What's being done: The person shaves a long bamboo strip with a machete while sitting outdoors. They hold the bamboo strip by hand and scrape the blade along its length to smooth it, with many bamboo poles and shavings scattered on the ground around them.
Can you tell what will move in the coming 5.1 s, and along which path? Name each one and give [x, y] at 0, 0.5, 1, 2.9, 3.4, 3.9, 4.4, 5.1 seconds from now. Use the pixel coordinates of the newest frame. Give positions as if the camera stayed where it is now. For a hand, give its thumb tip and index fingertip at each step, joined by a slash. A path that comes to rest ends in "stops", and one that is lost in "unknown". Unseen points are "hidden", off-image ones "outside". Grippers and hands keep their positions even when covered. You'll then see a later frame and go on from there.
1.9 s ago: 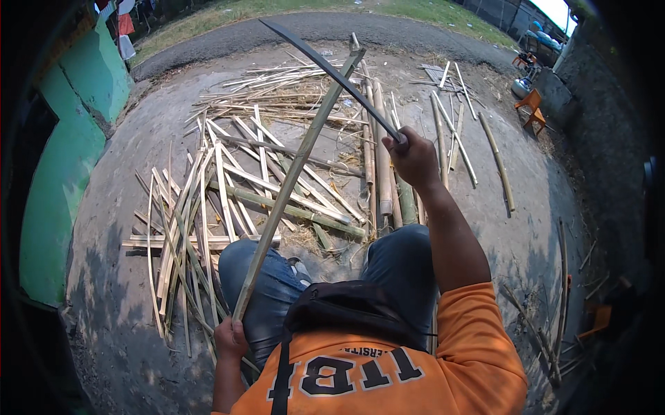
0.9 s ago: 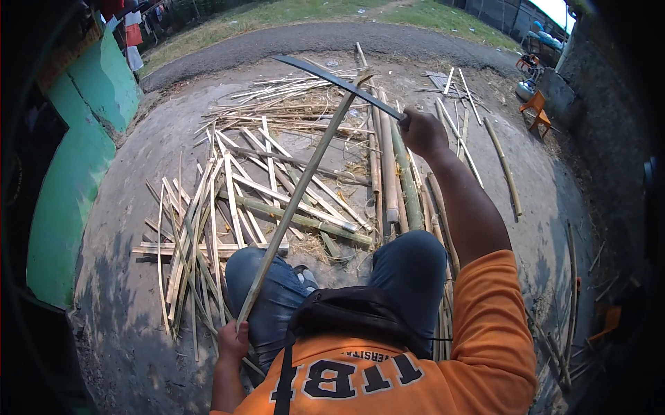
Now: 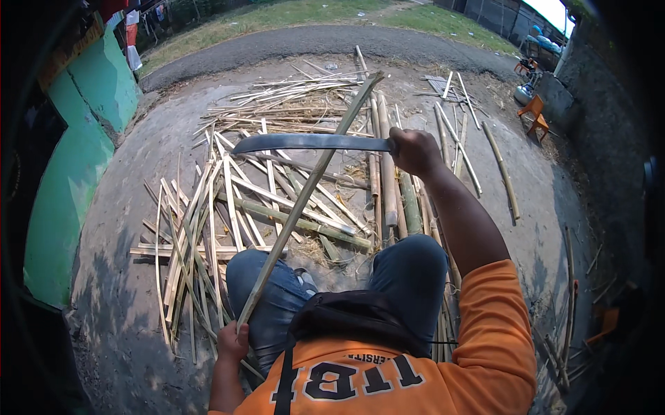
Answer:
machete: [317, 141] [309, 160] [340, 111] [269, 192] [253, 232] [258, 226] [268, 187] [272, 178]
long bamboo strip: [304, 196] [302, 198] [301, 196] [287, 202] [282, 191] [283, 198] stops
right hand: [392, 138]/[398, 139] [384, 156]/[389, 154] [408, 140]/[411, 143] [342, 189]/[346, 188] [322, 213]/[325, 210] [329, 209]/[331, 206] [341, 191]/[343, 190] [345, 189]/[346, 189]

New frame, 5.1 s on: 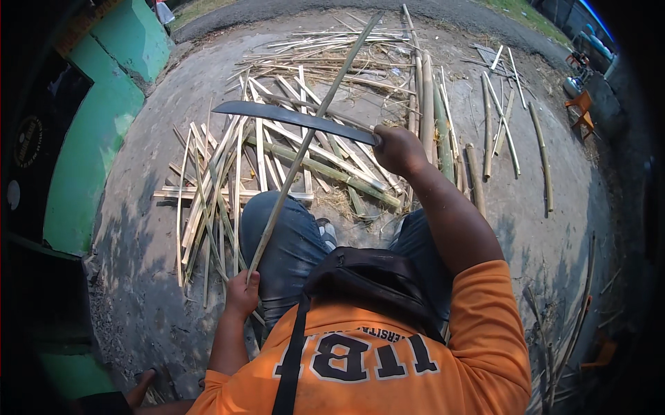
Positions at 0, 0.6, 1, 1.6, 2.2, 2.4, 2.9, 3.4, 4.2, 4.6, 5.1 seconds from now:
machete: [299, 118] [289, 124] [299, 127] [297, 109] [292, 113] [303, 107] [303, 122] [310, 126] [308, 126] [311, 127] [307, 136]

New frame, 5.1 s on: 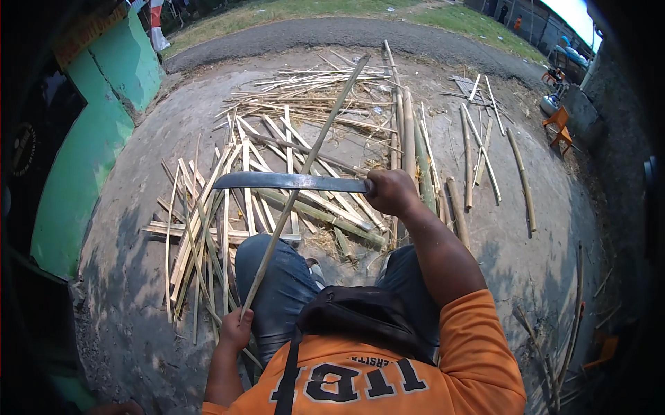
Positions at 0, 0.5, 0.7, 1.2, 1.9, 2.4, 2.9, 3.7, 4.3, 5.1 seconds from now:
machete: [296, 182] [278, 232] [280, 193] [289, 178] [283, 189] [277, 200] [284, 184] [291, 173] [277, 200] [299, 154]
long bamboo strip: [299, 183] [295, 179] [291, 182] [293, 185] [294, 181] [296, 187] [291, 193] [296, 203] stops
left hand: [253, 308]/[247, 319] [251, 310]/[246, 322] [251, 309]/[247, 321] [251, 309]/[247, 321] [253, 310]/[247, 321] [240, 315]/[251, 337] [251, 320]/[251, 334] stops
right hand: [370, 180]/[375, 183] [345, 198]/[354, 199] [352, 190]/[358, 191] [364, 185]/[366, 187] [358, 191]/[363, 194] [351, 196]/[357, 198] [353, 199]/[355, 200] [361, 188]/[364, 190] [348, 201]/[351, 202] [359, 183]/[361, 185]

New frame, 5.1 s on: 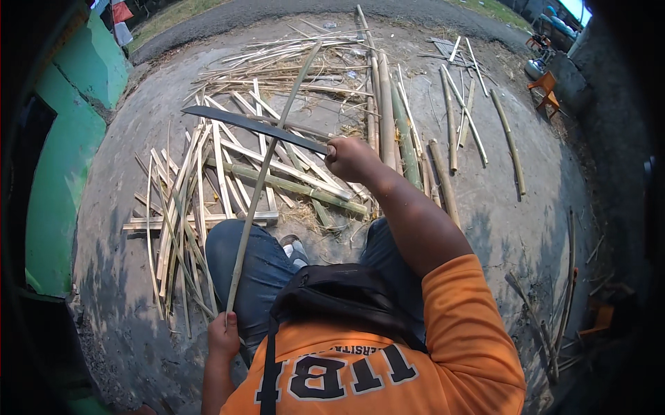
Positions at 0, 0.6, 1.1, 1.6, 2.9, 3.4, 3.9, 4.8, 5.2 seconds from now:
machete: [262, 128] [272, 119] [268, 128] [257, 134] [428, 77] [474, 268] [454, 220] [363, 47] [492, 213]
long bamboo strip: [262, 176] [272, 177] [272, 171] [270, 175] [266, 160] [269, 155] [262, 162] [264, 155] [267, 145]
right hand: [330, 152]/[333, 154] [338, 149]/[343, 148] [335, 154]/[339, 150] [327, 154]/[335, 153] [421, 132]/[429, 142] [464, 290]/[466, 292] [445, 254]/[450, 259] [378, 123]/[387, 126] [485, 247]/[489, 249]

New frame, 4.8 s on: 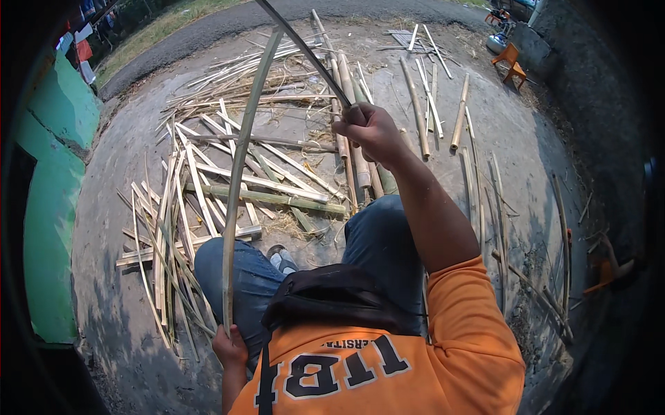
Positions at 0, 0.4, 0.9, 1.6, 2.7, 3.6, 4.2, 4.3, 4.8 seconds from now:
machete: [310, 54] [471, 191] [503, 293] [486, 292] [284, 107] [216, 134] [210, 146] [208, 159] [215, 211]
long bamboo strip: [237, 172] [238, 162] [234, 183] [242, 178] [255, 185] [255, 186] [257, 181] [260, 173] [248, 186]
right hand: [335, 124]/[345, 125] [469, 225]/[474, 227] [501, 292]/[498, 299] [493, 322]/[496, 317] [374, 175]/[381, 148] [299, 152]/[305, 142] [302, 151]/[310, 147] [298, 167]/[303, 163] [293, 177]/[300, 174]

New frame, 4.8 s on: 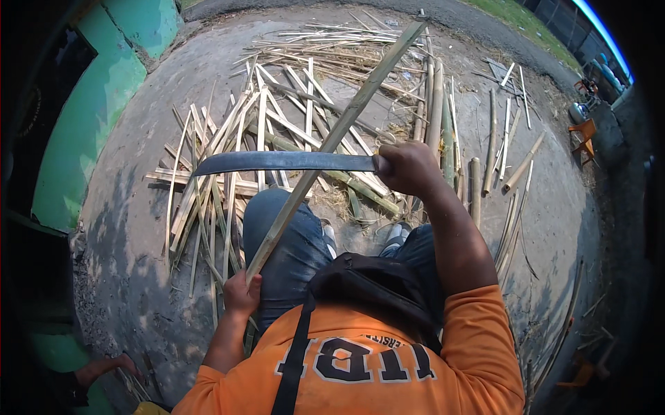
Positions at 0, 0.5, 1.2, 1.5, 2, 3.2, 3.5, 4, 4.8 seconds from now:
machete: [289, 161] [290, 155] [282, 165] [328, 89] [307, 107] [286, 168] [288, 147] [303, 115] [302, 138]
long bamboo strip: [326, 150] [319, 153] [320, 155] [320, 151] [318, 152] [315, 155] [315, 160] [315, 158] [318, 155]
right hand: [382, 160]/[388, 161] [372, 155]/[380, 159] [368, 162]/[377, 163] [389, 142]/[391, 142] [379, 151]/[380, 152] [371, 159]/[376, 157] [371, 161]/[375, 162] [377, 159]/[378, 155] [381, 155]/[385, 155]

